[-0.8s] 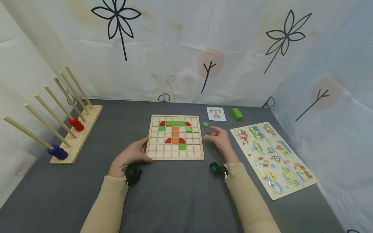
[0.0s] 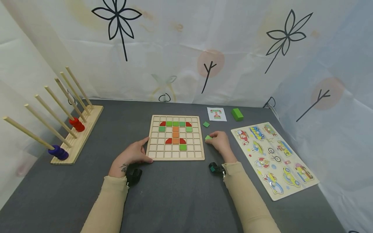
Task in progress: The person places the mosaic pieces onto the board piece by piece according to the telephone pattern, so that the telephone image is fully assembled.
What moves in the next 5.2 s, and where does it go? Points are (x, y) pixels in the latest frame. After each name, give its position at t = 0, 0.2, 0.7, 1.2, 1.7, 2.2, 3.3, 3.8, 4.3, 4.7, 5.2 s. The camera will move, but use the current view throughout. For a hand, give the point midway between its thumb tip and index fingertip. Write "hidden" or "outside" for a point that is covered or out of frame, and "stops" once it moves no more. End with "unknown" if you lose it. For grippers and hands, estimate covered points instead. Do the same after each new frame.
green square mosaic tile: (208, 138) (207, 133) (183, 134) (175, 143) (175, 146) (176, 147) (176, 147) (176, 147) (176, 147) (176, 147) hidden
darker green square mosaic tile: (206, 124) (206, 124) (206, 124) (206, 124) (206, 124) (206, 124) (206, 124) (208, 121) (192, 121) (176, 130) (169, 144)
right hand: (207, 139) (205, 134) (182, 134) (172, 144) (172, 147) (182, 129) (205, 125) (206, 121) (190, 120) (174, 130) (165, 145)

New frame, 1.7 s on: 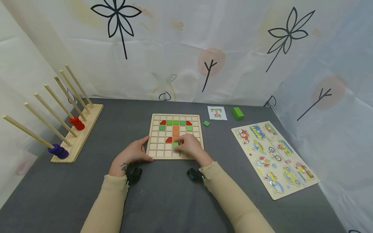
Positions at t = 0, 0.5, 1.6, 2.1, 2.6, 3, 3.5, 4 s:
darker green square mosaic tile: (206, 123) (206, 123) (206, 123) (208, 120) (192, 119) (176, 129) (169, 143) (168, 146)
right hand: (172, 146) (183, 128) (205, 124) (206, 120) (191, 119) (174, 129) (165, 144) (164, 146)

